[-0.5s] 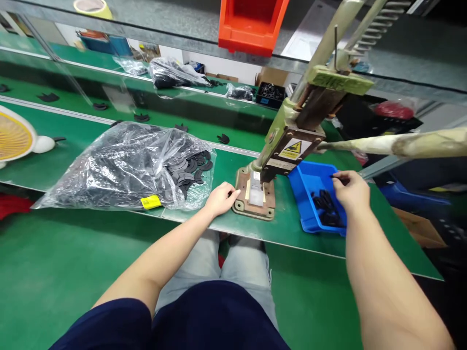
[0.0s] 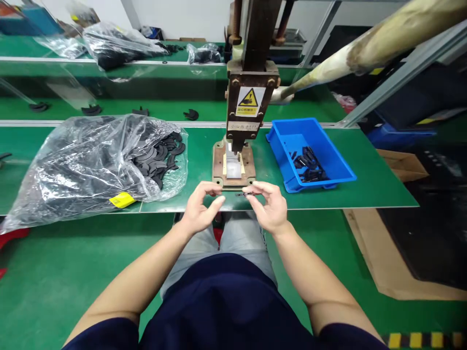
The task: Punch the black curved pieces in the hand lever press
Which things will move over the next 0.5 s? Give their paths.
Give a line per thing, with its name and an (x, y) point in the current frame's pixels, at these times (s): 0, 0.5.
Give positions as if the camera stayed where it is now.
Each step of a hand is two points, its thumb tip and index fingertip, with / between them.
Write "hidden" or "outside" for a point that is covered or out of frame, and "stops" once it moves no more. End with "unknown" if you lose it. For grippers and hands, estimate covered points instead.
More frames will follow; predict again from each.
left hand: (221, 197)/(220, 190) (236, 205)/(228, 206)
right hand: (247, 199)/(254, 183) (239, 204)/(235, 189)

